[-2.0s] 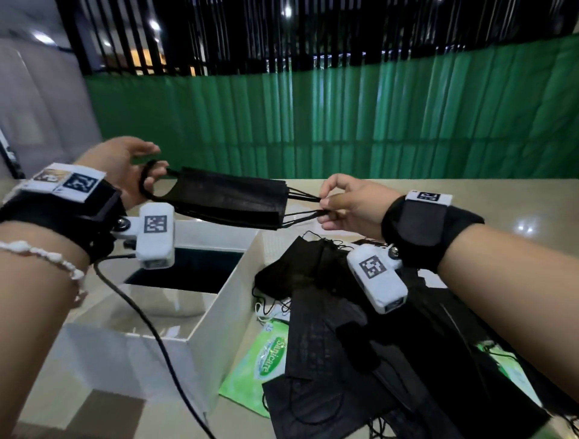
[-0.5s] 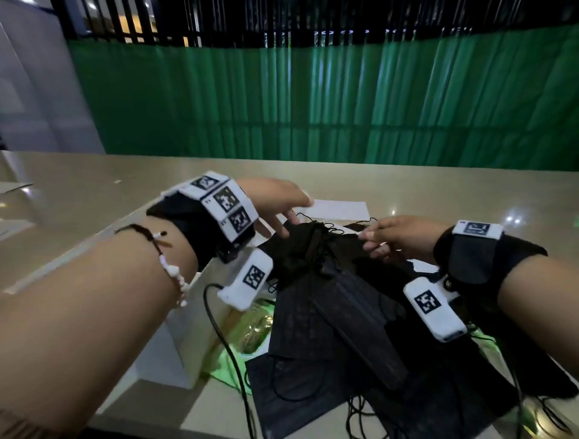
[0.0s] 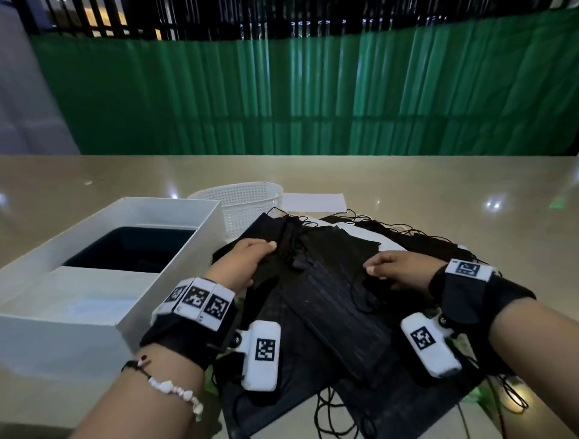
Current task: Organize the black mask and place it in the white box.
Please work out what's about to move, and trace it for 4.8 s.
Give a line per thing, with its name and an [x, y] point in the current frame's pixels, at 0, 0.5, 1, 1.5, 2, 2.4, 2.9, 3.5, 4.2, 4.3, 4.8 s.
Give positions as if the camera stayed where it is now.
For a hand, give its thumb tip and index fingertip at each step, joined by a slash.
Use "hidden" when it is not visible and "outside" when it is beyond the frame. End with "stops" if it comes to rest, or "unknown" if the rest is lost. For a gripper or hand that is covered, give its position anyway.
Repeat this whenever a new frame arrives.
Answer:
stack of black masks: [276, 290] [272, 307] [269, 306] [270, 305] [266, 304] [267, 304] [267, 304] [263, 304] [259, 304] [257, 304] [251, 267]
black pleated mask: [339, 253] [339, 253] [339, 253] [341, 259] [346, 213] [402, 255] [357, 269] [337, 197] [359, 262] [379, 247] [436, 209]
left hand: [273, 245]/[271, 248] [262, 286]/[258, 277] [260, 281]/[249, 284] [259, 286]/[255, 281] [258, 287]/[254, 282] [258, 287]/[253, 282] [257, 288]/[254, 280] [254, 285]/[251, 283] [251, 286]/[252, 281] [251, 283]/[249, 282] [253, 255]/[251, 260]
right hand: [365, 271]/[363, 271] [363, 278]/[364, 264] [338, 285]/[343, 279] [339, 252]/[353, 244] [355, 194]/[359, 200] [409, 224]/[414, 227] [341, 260]/[342, 243] [341, 184]/[350, 189] [365, 246]/[372, 250] [387, 234]/[392, 238] [443, 201]/[449, 208]

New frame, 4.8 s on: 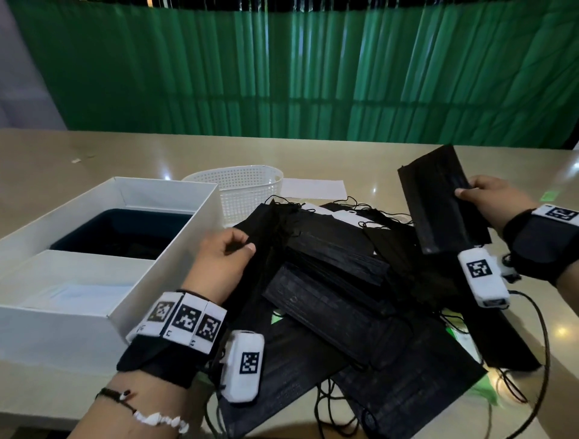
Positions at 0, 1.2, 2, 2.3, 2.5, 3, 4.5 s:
stack of black masks: [253, 258] [293, 261] [290, 284] [290, 282] [293, 270] [307, 272] [271, 271]
black pleated mask: [443, 201] [398, 215] [308, 280] [304, 271] [302, 261] [311, 269] hidden
left hand: [254, 244]/[251, 249] [264, 241]/[274, 229] [266, 261]/[272, 246] [263, 256]/[275, 242] [270, 250]/[285, 235] [257, 237]/[290, 242] [250, 240]/[255, 234]
right hand: [451, 193]/[457, 201] [396, 198]/[393, 203] [314, 278]/[311, 276] [312, 265]/[305, 250] [310, 250]/[302, 239] [309, 246]/[305, 232] [347, 258]/[352, 246]

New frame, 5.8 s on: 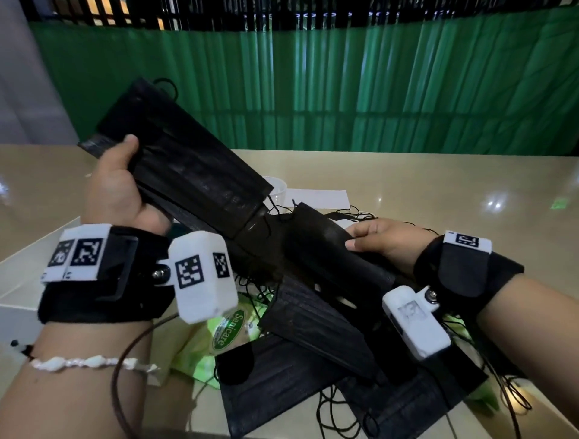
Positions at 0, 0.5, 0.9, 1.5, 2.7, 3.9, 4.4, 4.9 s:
stack of black masks: [181, 163] [198, 181] [268, 220] [325, 277] [315, 282] [313, 278] [310, 281] [306, 277]
black pleated mask: [321, 328] [312, 330] [352, 275] [331, 278] hidden hidden hidden hidden
left hand: [143, 133]/[172, 130] [160, 147]/[191, 148] [226, 186]/[249, 186] [295, 245]/[302, 241] [295, 255]/[292, 244] [258, 266]/[254, 246] [262, 261]/[256, 251] [234, 250]/[232, 243]
right hand: [341, 253]/[338, 249] [324, 310]/[335, 305] [342, 245]/[340, 238] [349, 257]/[348, 258] [337, 299]/[329, 276] [349, 301]/[348, 290] [356, 281]/[352, 288] [365, 272]/[371, 273]

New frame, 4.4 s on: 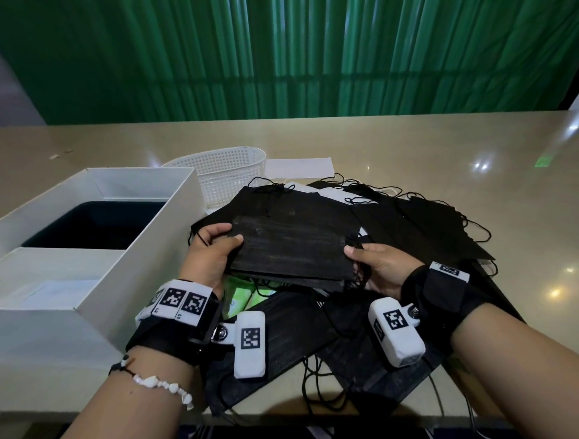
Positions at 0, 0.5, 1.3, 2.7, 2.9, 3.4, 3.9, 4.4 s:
stack of black masks: [291, 253] [287, 250] [309, 254] [310, 228] [303, 222] [159, 133] [75, 180] hidden
left hand: [239, 237]/[231, 227] [208, 227]/[204, 219] [225, 260]/[222, 245] [235, 194]/[252, 171] [220, 183]/[238, 163] [23, 33]/[62, 60] outside [68, 185]/[57, 196]
right hand: [339, 250]/[336, 257] [349, 240]/[355, 241] [364, 232]/[353, 217] [358, 239]/[357, 213] [360, 229]/[352, 206] [283, 167]/[274, 155] [161, 193]/[145, 181] [182, 193]/[172, 187]

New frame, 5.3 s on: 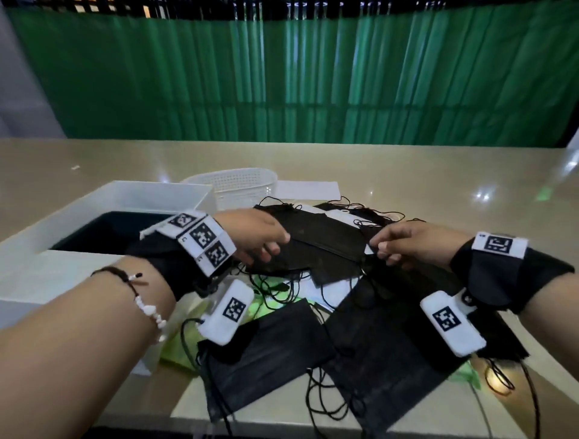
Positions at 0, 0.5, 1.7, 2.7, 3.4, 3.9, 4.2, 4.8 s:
stack of black masks: [267, 353] [267, 362] [320, 267] [302, 283] [310, 294] [318, 288] [313, 268] [325, 272]
black pleated mask: [389, 353] [389, 353] [389, 353] [344, 307] [335, 314] [326, 295] [319, 267] hidden
left hand: [289, 235]/[289, 241] [288, 328]/[282, 301] [306, 229]/[318, 222] [289, 248]/[306, 263] [308, 266]/[309, 256] [304, 263]/[310, 255] [290, 240]/[307, 241] [307, 244]/[331, 253]
right hand: [379, 250]/[372, 247] [415, 281]/[419, 285] [423, 326]/[439, 314] [331, 251]/[333, 248] [312, 256]/[311, 255] [315, 236]/[315, 229] [338, 235]/[344, 234] [344, 264]/[334, 259]

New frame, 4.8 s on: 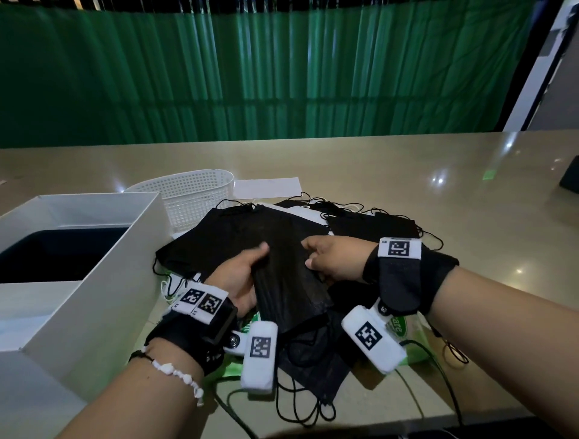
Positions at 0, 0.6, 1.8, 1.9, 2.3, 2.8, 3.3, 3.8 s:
stack of black masks: [288, 272] [266, 287] [267, 292] [270, 291] [266, 292] [265, 280] [289, 268] [257, 234]
bunch of black masks: [321, 358] [321, 358] [325, 328] [324, 324] [325, 256] [282, 236] [282, 264] hidden
left hand: [266, 246]/[290, 253] [255, 272]/[263, 263] [255, 274]/[260, 267] [256, 273]/[260, 266] [254, 274]/[259, 266] [255, 242]/[271, 245] [253, 238]/[291, 252] [237, 229]/[251, 218]
right hand: [305, 263]/[295, 258] [383, 297]/[399, 303] [357, 298]/[358, 289] [361, 287]/[357, 275] [360, 216]/[353, 202] [312, 192]/[315, 172] [298, 226]/[302, 199] [310, 248]/[300, 264]

